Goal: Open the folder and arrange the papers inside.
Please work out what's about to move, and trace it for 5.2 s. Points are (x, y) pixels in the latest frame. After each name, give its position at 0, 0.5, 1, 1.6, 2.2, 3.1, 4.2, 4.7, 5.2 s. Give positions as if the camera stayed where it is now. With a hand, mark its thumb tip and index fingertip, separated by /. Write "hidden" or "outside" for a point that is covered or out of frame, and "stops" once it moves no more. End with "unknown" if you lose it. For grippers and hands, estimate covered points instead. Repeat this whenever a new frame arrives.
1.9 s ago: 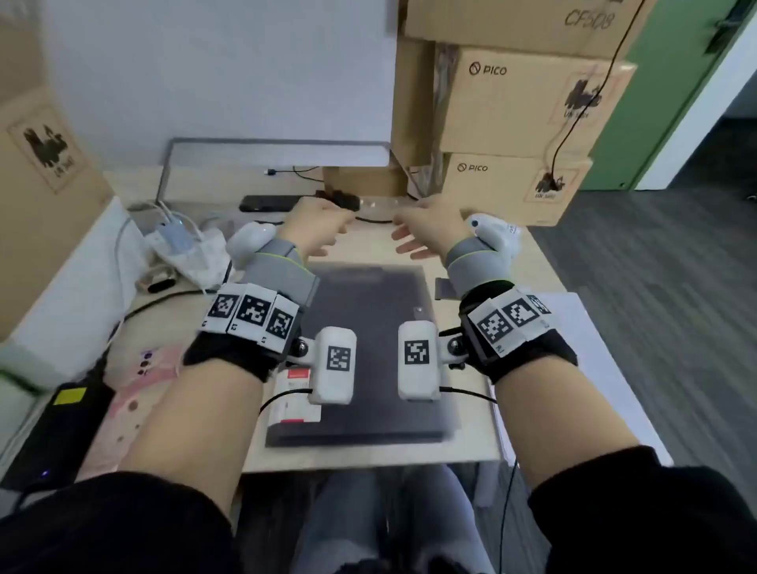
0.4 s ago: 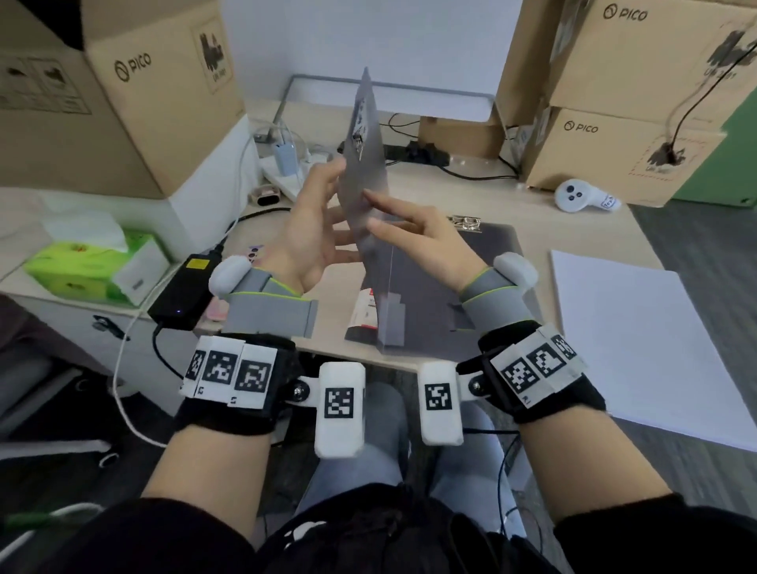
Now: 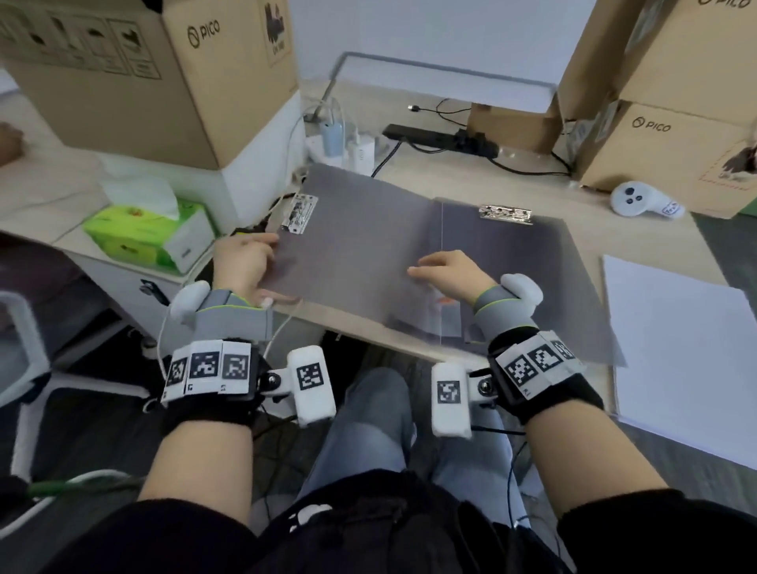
grey translucent clip folder: (438, 266) (436, 264) (446, 266) (447, 266) (451, 276) (451, 276) (435, 306) (432, 306) (431, 313)
left hand: (276, 259)/(289, 241) (289, 246)/(292, 257) (304, 262)/(302, 258) (296, 213)/(312, 219) (344, 216)/(348, 200) (482, 271)/(483, 263) (519, 231)/(517, 235) (500, 235)/(506, 235) (506, 226)/(513, 228)
right hand: (407, 270)/(415, 263) (399, 268)/(409, 264) (364, 272)/(398, 235) (369, 272)/(398, 236) (405, 258)/(422, 239) (613, 323)/(609, 317) (526, 278)/(541, 266) (523, 275)/(542, 275) (523, 273)/(540, 273)

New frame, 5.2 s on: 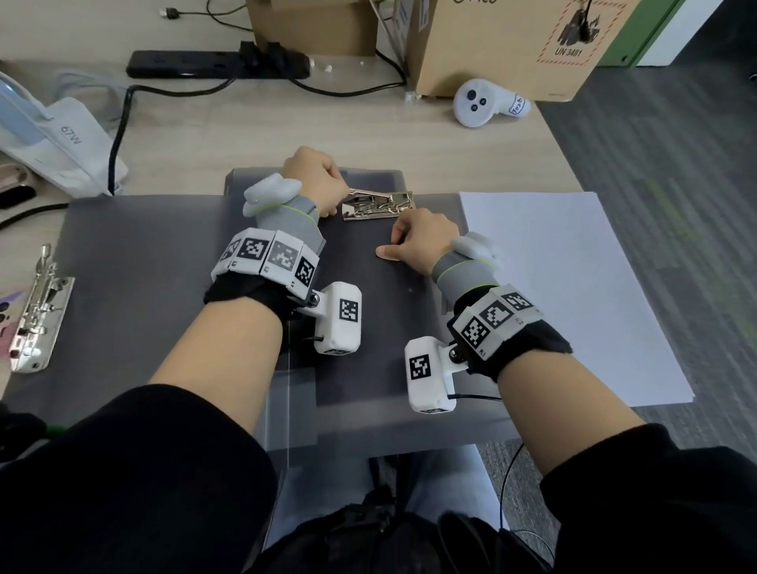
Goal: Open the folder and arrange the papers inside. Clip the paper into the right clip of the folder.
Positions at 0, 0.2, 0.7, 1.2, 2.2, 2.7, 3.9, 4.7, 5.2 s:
grey translucent clip folder: (290, 325) (290, 327) (295, 327) (275, 316) stops
white paper sheets: (568, 284) (568, 284) (568, 284) (568, 284) (541, 283) (546, 284) (491, 227) (403, 314) (394, 305)
left hand: (338, 192)/(347, 196) (355, 172)/(360, 175) (396, 180)/(420, 169) (481, 231)/(490, 220) (501, 321)/(512, 285) (498, 323)/(512, 284) (406, 247)/(403, 248) (321, 330)/(332, 339) (307, 312)/(317, 316)
right hand: (377, 251)/(396, 245) (377, 250)/(397, 243) (388, 255)/(398, 246) (521, 273)/(513, 260) (613, 325)/(646, 320) (636, 328)/(639, 311) (543, 268)/(559, 251) (487, 328)/(489, 313) (482, 311)/(490, 308)

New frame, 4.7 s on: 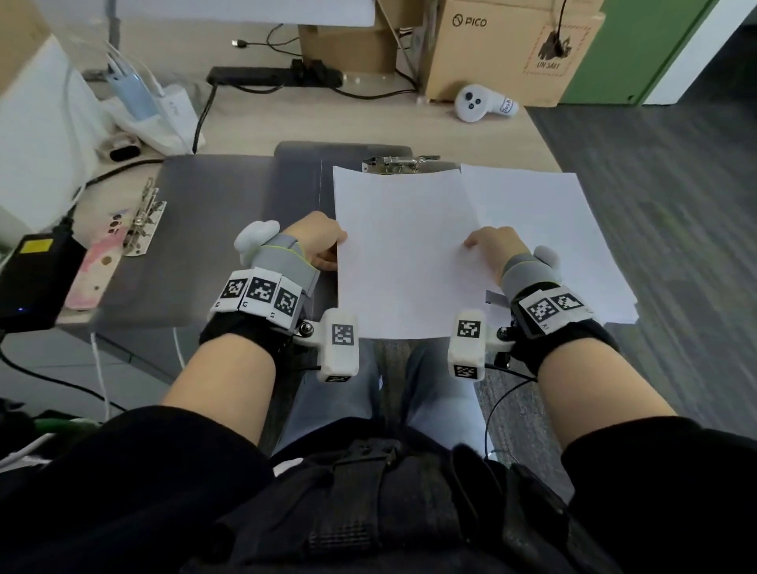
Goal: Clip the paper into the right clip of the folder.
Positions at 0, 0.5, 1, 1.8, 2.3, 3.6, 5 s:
white paper sheets: (406, 249) (397, 235) (399, 224) (396, 212) (392, 202) (377, 193) (469, 184)
white paper sheets: (550, 231) (550, 231) (550, 231) (550, 231) (550, 231) (550, 231) (518, 240)
left hand: (341, 242)/(349, 244) (332, 230)/(339, 232) (334, 221)/(338, 224) (372, 180)/(372, 167) (370, 188)/(375, 176) (362, 191)/(376, 174) (516, 243)/(515, 233)
right hand: (469, 249)/(474, 246) (466, 238)/(473, 238) (463, 229)/(463, 229) (441, 180)/(442, 170) (419, 154)/(419, 147) (362, 156)/(377, 154) (582, 247)/(599, 246)

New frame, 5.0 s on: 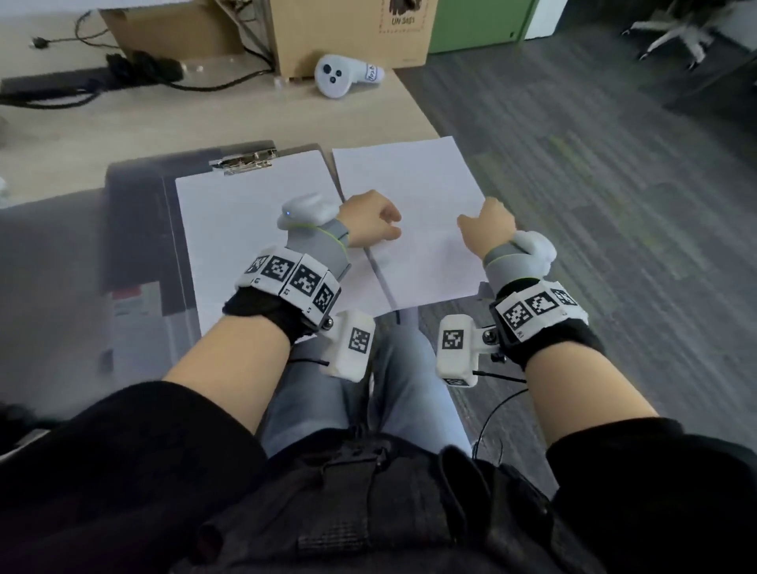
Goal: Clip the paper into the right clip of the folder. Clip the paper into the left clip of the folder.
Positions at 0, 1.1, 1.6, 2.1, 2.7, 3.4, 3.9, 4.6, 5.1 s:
grey translucent clip folder: (166, 266) (166, 266) (166, 266) (166, 266) (166, 266) (166, 266) (141, 236) (151, 243) (110, 260)
white paper sheets: (416, 215) (417, 217) (428, 197) (448, 53) (381, 87) (150, 250) (109, 274) (118, 287) (111, 285)
left hand: (398, 231)/(398, 217) (397, 225)/(399, 226) (397, 218)/(398, 217) (359, 90)/(362, 60) (301, 113)/(303, 99) outside outside outside outside
right hand: (466, 217)/(483, 211) (477, 230)/(489, 206) (497, 210)/(490, 197) (517, 148)/(523, 132) (424, 146)/(427, 139) (176, 250)/(184, 245) (143, 269)/(142, 218) (114, 281)/(131, 276) (106, 282)/(126, 275)

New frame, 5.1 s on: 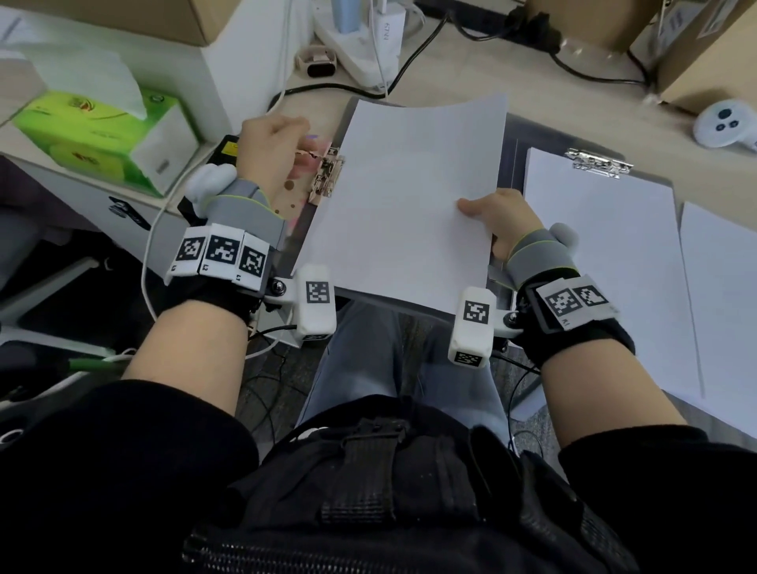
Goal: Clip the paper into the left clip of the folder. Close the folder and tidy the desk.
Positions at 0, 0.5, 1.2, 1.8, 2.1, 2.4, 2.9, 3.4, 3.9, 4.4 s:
grey translucent clip folder: (509, 201) (510, 200) (512, 202) (512, 202) (511, 201) (506, 212) (514, 241) (540, 218) (676, 245) (616, 247)
white paper sheets: (408, 199) (408, 198) (410, 199) (412, 201) (412, 199) (408, 201) (421, 188) (582, 205) hidden hidden
left hand: (307, 125)/(318, 129) (318, 135)/(326, 162) (327, 158)/(326, 170) (328, 185)/(333, 181) (322, 190)/(328, 187) (327, 191)/(321, 185) (339, 153)/(357, 125) (625, 51)/(621, 40) (626, 248)/(583, 201) (555, 240)/(545, 229)
right hand: (451, 205)/(459, 207) (456, 202)/(468, 201) (463, 202)/(475, 201) (467, 203)/(476, 202) (464, 204)/(467, 203) (461, 205)/(485, 188) (468, 214)/(478, 199) (624, 142)/(546, 171) outside (687, 315)/(696, 309)

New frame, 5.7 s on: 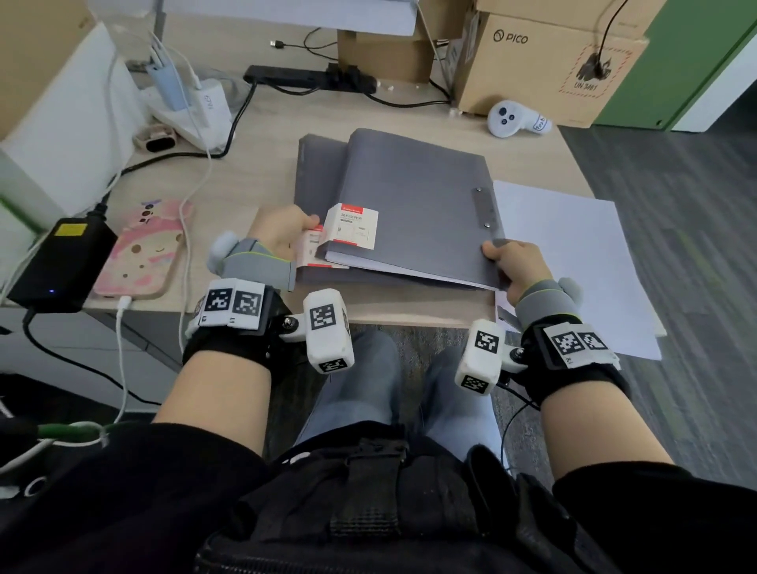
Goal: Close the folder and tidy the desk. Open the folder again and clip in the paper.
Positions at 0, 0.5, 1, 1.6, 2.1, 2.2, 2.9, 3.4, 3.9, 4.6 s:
grey translucent clip folder: (416, 211) (430, 213) (421, 222) (324, 193) stops
grey translucent clip folder: (319, 189) (230, 108) (253, 89) (377, 168) (437, 221) (443, 217) (339, 199) (330, 228) (343, 227) (351, 230)
white paper sheets: (396, 269) (411, 271) (415, 290) (406, 298) hidden hidden hidden hidden hidden hidden
left hand: (318, 224)/(315, 221) (224, 158)/(210, 131) (234, 151)/(216, 136) (317, 188)/(316, 184) (373, 236)/(369, 236) (378, 239)/(372, 236) (273, 104)/(324, 152) (135, 213)/(145, 225) (180, 209)/(184, 195) (481, 235)/(491, 223)
right hand: (481, 249)/(480, 249) (495, 254)/(494, 248) (491, 256)/(490, 250) (508, 198)/(480, 216) (521, 247)/(529, 248) (532, 240)/(537, 238) (352, 72)/(317, 70) (254, 235)/(271, 214) (290, 218)/(300, 208) (572, 268)/(600, 261)

